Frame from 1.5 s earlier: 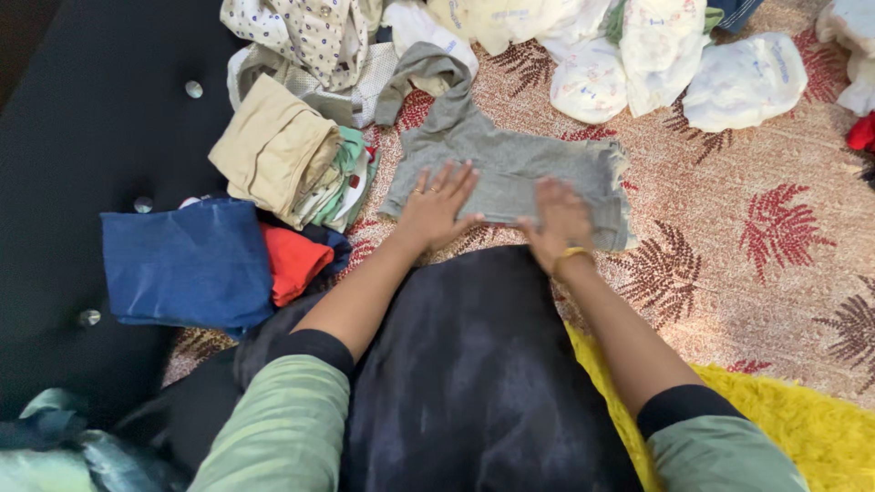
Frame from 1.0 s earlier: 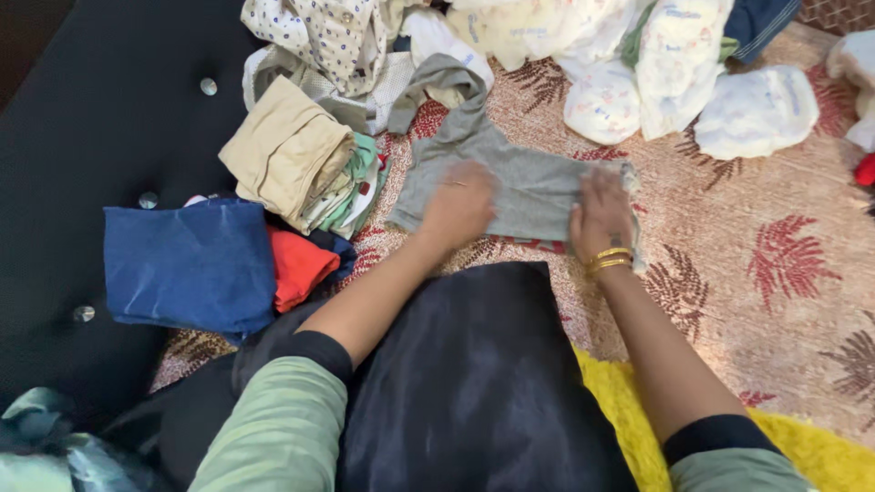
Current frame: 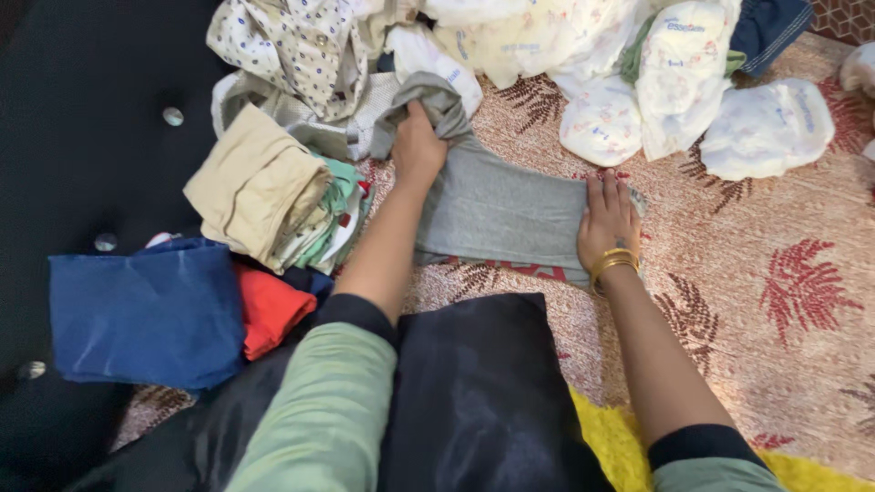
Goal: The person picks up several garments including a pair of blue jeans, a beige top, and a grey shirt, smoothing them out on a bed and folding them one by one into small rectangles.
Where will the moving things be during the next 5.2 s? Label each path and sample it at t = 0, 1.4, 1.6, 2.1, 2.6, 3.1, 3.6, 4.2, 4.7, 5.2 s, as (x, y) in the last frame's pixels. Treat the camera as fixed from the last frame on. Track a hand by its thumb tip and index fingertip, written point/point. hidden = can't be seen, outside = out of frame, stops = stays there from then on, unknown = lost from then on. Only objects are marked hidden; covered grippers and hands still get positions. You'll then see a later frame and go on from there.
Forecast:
grey FILA shirt: (503, 205) (494, 234) (533, 243) (477, 228) (507, 239) (519, 241) (518, 235) (518, 236) (522, 235) (515, 239)
left hand: (447, 140)/(415, 109) (421, 238)/(432, 203) (416, 226)/(432, 193) (408, 209)/(427, 195) (417, 205)/(422, 197) (415, 198)/(415, 191) (410, 199)/(408, 189) (466, 243)/(468, 223) (448, 236)/(469, 201) (465, 254)/(483, 209)
right hand: (588, 209)/(594, 173) (523, 221)/(513, 211) (462, 202)/(441, 188) (500, 255)/(503, 234) (570, 243)/(595, 250) (590, 238)/(605, 243) (628, 221)/(641, 231) (604, 228)/(605, 230) (637, 227)/(640, 230) (637, 237)/(643, 247)

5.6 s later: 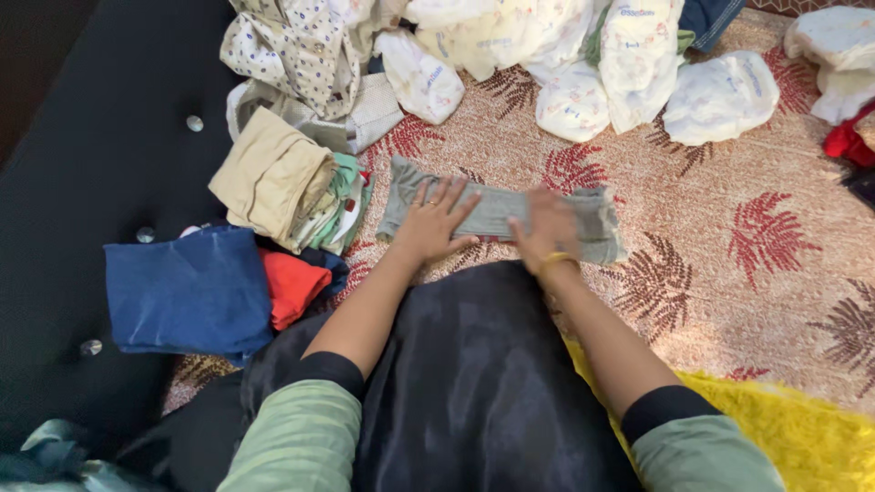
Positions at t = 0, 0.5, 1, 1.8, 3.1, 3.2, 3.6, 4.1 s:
grey FILA shirt: (500, 215) (503, 216) (464, 208) (465, 208) (452, 190) (450, 186) (435, 180) (52, 308)
left hand: (478, 241)/(479, 192) (451, 235)/(431, 181) (456, 313)/(438, 253) (452, 303)/(438, 243) (449, 293)/(429, 240) (442, 288)/(425, 238) (431, 294)/(436, 289) (409, 299)/(414, 283)
right hand: (515, 221)/(533, 189) (580, 212)/(622, 203) (508, 205)/(530, 185) (480, 221)/(494, 184) (421, 244)/(435, 179) (426, 248)/(436, 178) (461, 191)/(452, 158) (175, 310)/(66, 312)

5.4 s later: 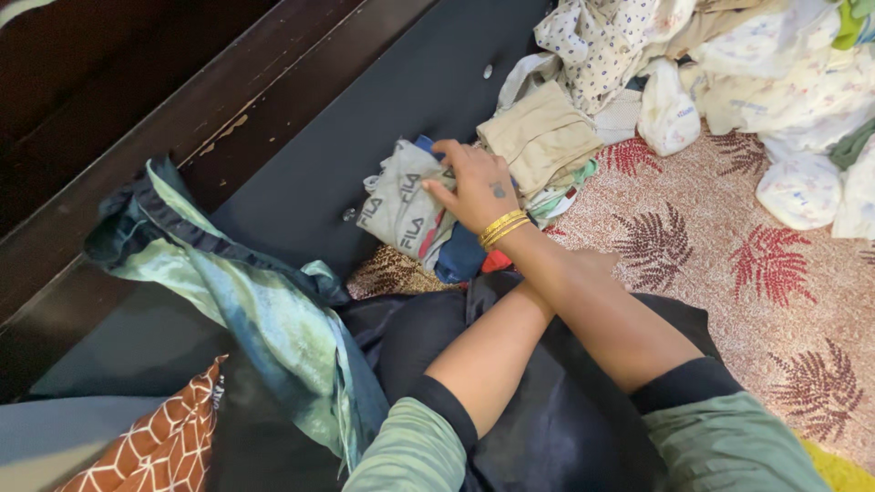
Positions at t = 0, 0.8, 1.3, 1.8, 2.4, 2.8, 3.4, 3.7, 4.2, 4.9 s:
grey FILA shirt: (406, 201) (425, 171) (439, 182) (451, 181) stops
cream shorts with brown bear print: (711, 25) (711, 25) (711, 25) (711, 25) (711, 25) (635, 206) (685, 222) (670, 242) (724, 292) (699, 293)
left hand: (612, 296)/(614, 274) (611, 299)/(614, 268) (614, 299)/(607, 257) (625, 218)/(611, 186) (649, 218)/(616, 159) (666, 237)/(641, 165) (627, 224)/(626, 210) (648, 226)/(640, 222) (754, 392)/(745, 375) (610, 245)/(594, 227)
right hand: (431, 179)/(440, 151) (438, 200)/(420, 155) (452, 203)/(442, 164) (676, 93)/(663, 92) (703, 61)/(697, 70) (718, 206)/(701, 198) (834, 244)/(813, 246) (802, 241)/(789, 244) (781, 290)/(781, 295) (763, 298)/(763, 292)

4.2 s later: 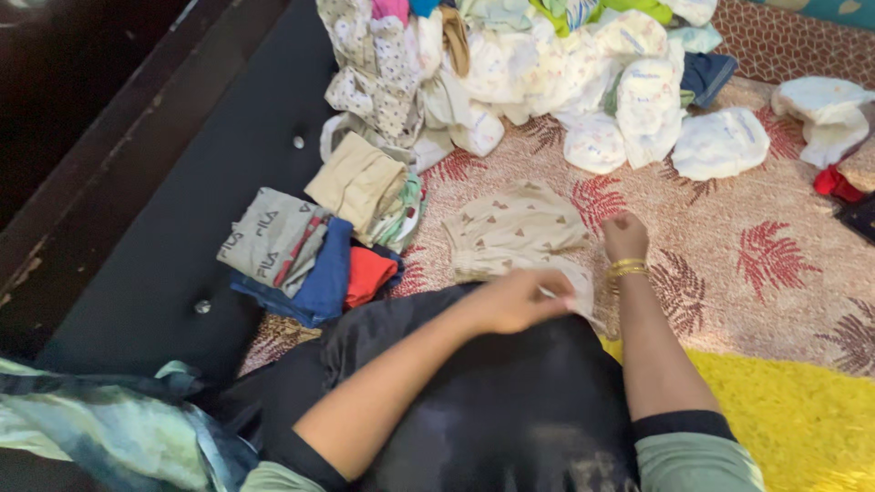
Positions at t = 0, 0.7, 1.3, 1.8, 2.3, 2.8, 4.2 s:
cream shorts with brown bear print: (520, 235) (530, 243) (531, 221) (519, 210) (523, 221) stops
left hand: (563, 302)/(563, 292) (468, 232)/(451, 223) (478, 199)/(464, 178) (509, 206)/(511, 195) (508, 183)/(490, 161) (501, 171)/(498, 169) (485, 247)/(483, 197)
right hand: (602, 216)/(605, 220) (591, 228)/(589, 223) (582, 195)/(582, 179) (517, 199)/(512, 185) (539, 193)/(564, 170) (545, 192)/(562, 172) (555, 208)/(578, 184)

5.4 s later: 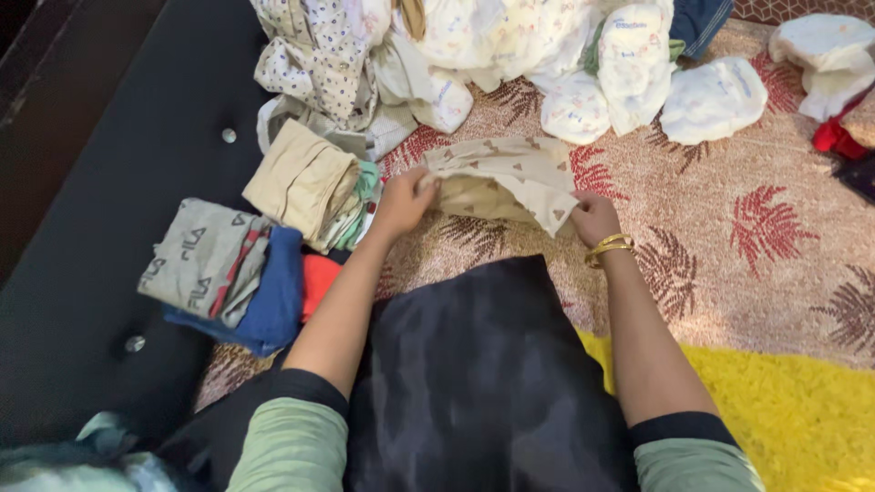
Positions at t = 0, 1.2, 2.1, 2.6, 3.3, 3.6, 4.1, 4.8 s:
cream shorts with brown bear print: (499, 180) (487, 186) (457, 199) (492, 190) (505, 190) (498, 193) (474, 191) outside
left hand: (438, 187)/(432, 183) (436, 169)/(411, 162) (411, 177)/(395, 175) (469, 181)/(455, 160) (509, 224)/(494, 178) (484, 248)/(475, 208) (470, 240)/(447, 213) (425, 248)/(401, 211)
right hand: (561, 210)/(560, 202) (543, 186)/(558, 166) (489, 189)/(513, 159) (524, 161)/(474, 164) (521, 196)/(539, 201) (514, 179)/(526, 177) (491, 181)/(509, 158) outside

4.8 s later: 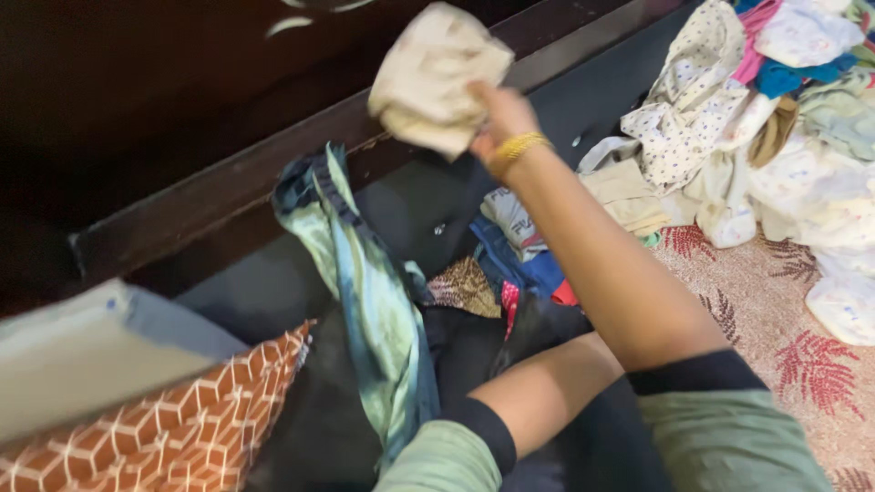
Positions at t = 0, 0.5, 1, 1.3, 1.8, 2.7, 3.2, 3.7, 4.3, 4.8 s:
tan brown garment: (774, 131) (774, 131) (774, 131) (774, 131) (805, 133) (700, 322) (733, 345) (711, 338) (685, 339) (722, 337)
white diaper: hidden hidden hidden hidden hidden (849, 385) outside outside outside outside
left hand: (669, 319)/(672, 276) (704, 300)/(703, 255) (706, 313)/(697, 284) (711, 319)/(713, 278) (710, 319)/(710, 282) (674, 283)/(679, 277) (700, 337)/(734, 316) (676, 336)/(713, 308) (690, 339)/(721, 289) (763, 328)/(801, 273)
right hand: (471, 83)/(461, 83) (521, 90)/(485, 123) (701, 203)/(686, 213) (762, 212)/(758, 213) (792, 150)/(792, 149) (708, 357)/(696, 356) (807, 404)/(852, 409) outside/(862, 413) (718, 316)/(716, 318) (699, 330)/(700, 321)

